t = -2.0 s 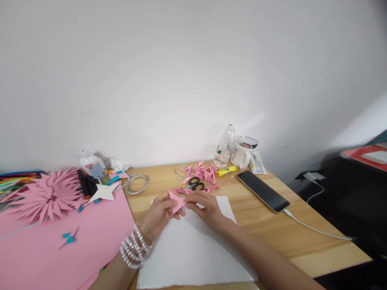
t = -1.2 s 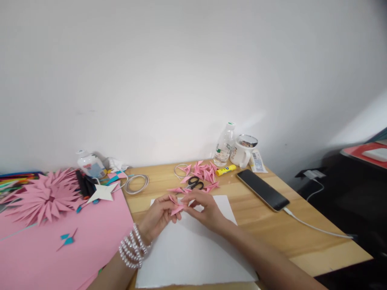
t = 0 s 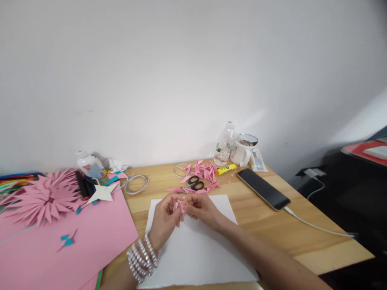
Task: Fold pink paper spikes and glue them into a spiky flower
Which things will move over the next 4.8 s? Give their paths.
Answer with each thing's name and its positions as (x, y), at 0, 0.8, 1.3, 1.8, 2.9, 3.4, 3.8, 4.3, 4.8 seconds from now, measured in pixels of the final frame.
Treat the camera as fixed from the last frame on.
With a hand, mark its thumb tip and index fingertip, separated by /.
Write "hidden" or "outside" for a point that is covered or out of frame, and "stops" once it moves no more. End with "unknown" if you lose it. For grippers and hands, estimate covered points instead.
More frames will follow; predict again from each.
pink folded paper spike: (182, 205) (182, 199) (184, 202) (185, 202) (187, 202) (188, 201) (186, 204) (184, 200) (183, 197)
left hand: (183, 203)/(183, 200) (187, 203)/(182, 201) (183, 200)/(181, 209) (185, 202)/(180, 215) (185, 202)/(184, 211) (189, 205)/(185, 214) (189, 206)/(184, 214) (187, 203)/(182, 199) (184, 201)/(182, 206)
right hand: (183, 206)/(183, 208) (183, 201)/(187, 207) (184, 203)/(188, 208) (184, 202)/(186, 205) (186, 199)/(188, 204) (187, 199)/(189, 205) (185, 201)/(190, 207) (188, 196)/(189, 197) (187, 201)/(188, 203)

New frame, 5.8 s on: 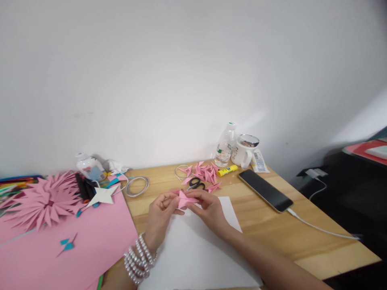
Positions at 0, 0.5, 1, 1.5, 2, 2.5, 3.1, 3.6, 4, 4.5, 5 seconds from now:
left hand: (182, 199)/(180, 198) (185, 204)/(184, 202) (182, 200)/(186, 200) (186, 205)/(184, 204) (187, 206)/(183, 205) (188, 207)/(188, 205) (186, 206)/(185, 205) (185, 203)/(185, 201) (186, 205)/(186, 207) (185, 204)/(184, 206) (184, 206)/(188, 200)

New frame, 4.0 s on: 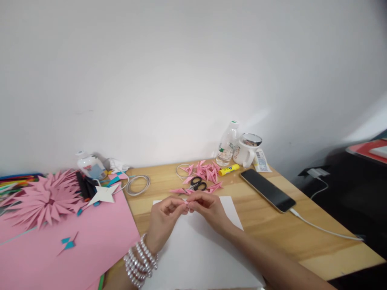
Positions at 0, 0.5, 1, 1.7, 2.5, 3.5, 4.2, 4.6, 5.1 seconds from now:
right hand: (190, 205)/(188, 204) (191, 201)/(190, 201) (189, 207)/(188, 199) (192, 202)/(192, 198) (191, 205)/(189, 194) (190, 207)/(191, 199) (188, 206)/(186, 202) (188, 204)/(189, 201) (189, 200)/(188, 198)

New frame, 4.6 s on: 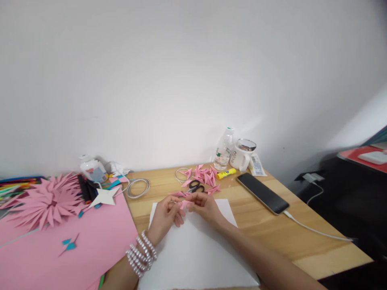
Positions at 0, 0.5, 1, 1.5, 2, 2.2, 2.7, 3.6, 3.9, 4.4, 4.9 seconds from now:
pink folded paper spike: (184, 207) (184, 206) (182, 204) (166, 196) (151, 190) (151, 192) (139, 185) (163, 193) (162, 193) (161, 197) (164, 194)
yellow glue stick: (227, 173) (227, 173) (227, 173) (223, 176) (181, 223) (173, 243) (187, 238) (193, 199) (192, 196) stops
yellow glue stick cap: (219, 176) (219, 176) (219, 176) (218, 178) (166, 216) (160, 225) (154, 207) (169, 224) (169, 225) (168, 226) (167, 227)
left hand: (184, 203)/(181, 205) (185, 204)/(184, 206) (186, 207)/(185, 208) (174, 195)/(173, 198) (157, 190)/(159, 196) (158, 192)/(160, 200) (148, 184)/(151, 192) (167, 193)/(168, 201) (166, 194)/(168, 201) (165, 198)/(167, 203) (168, 194)/(169, 199)
right hand: (187, 205)/(187, 203) (188, 201)/(187, 200) (193, 194)/(191, 192) (225, 178)/(218, 175) (188, 219)/(191, 220) (172, 238)/(171, 235) (181, 234)/(182, 233) (194, 189)/(189, 195) (190, 197)/(191, 197) (190, 200)/(191, 196) (194, 190)/(191, 197)

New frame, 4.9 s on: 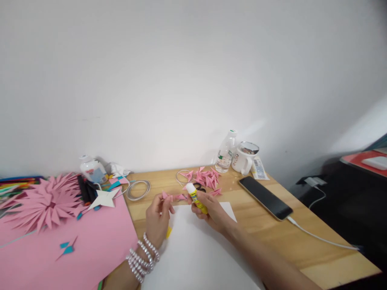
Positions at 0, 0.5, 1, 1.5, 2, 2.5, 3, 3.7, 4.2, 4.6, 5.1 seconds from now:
pink folded paper spike: (166, 197) (171, 200) (159, 198) (165, 195) (171, 194) (175, 196) (176, 197) (176, 197) (177, 199) (174, 198) (174, 198)
yellow glue stick: (197, 200) (195, 203) (197, 197) (195, 202) (192, 202) (192, 206) (192, 206) (191, 208) (196, 203) (188, 219) (196, 202)
yellow glue stick cap: (169, 232) (170, 236) (173, 216) (185, 199) stops
left hand: (170, 198)/(171, 202) (170, 204)/(173, 202) (158, 197)/(163, 199) (166, 193)/(169, 197) (171, 196)/(171, 195) (175, 198)/(176, 199) (175, 200)/(177, 205) stops
right hand: (197, 194)/(194, 201) (198, 191)/(191, 198) (193, 202)/(194, 196) (195, 195)/(193, 199) (188, 206)/(187, 199) (189, 210)/(188, 203) (189, 210)/(187, 203) (189, 212)/(185, 207) (193, 206)/(189, 199) (185, 224)/(180, 216) (191, 206)/(189, 199)

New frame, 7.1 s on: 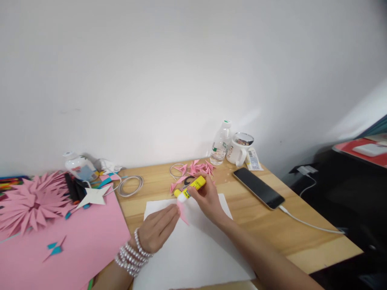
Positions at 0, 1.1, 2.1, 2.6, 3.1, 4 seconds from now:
pink folded paper spike: (182, 213) (178, 211) (164, 195) (164, 192) (169, 197) (172, 199)
yellow glue stick: (193, 188) (193, 193) (199, 176) (189, 182) (193, 184) (186, 187)
pink folded paper spike: (193, 194) (193, 194) (193, 194) (185, 193) (183, 198) (175, 196)
left hand: (169, 225)/(182, 215) (168, 219)/(177, 212) (161, 196)/(159, 194) (167, 195)/(167, 199) (169, 197)/(172, 204) (174, 201)/(174, 206)
right hand: (190, 187)/(195, 177) (192, 192)/(200, 185) (193, 183)/(189, 177) (188, 191)/(184, 193) (188, 195)/(181, 196) (179, 202)/(178, 194)

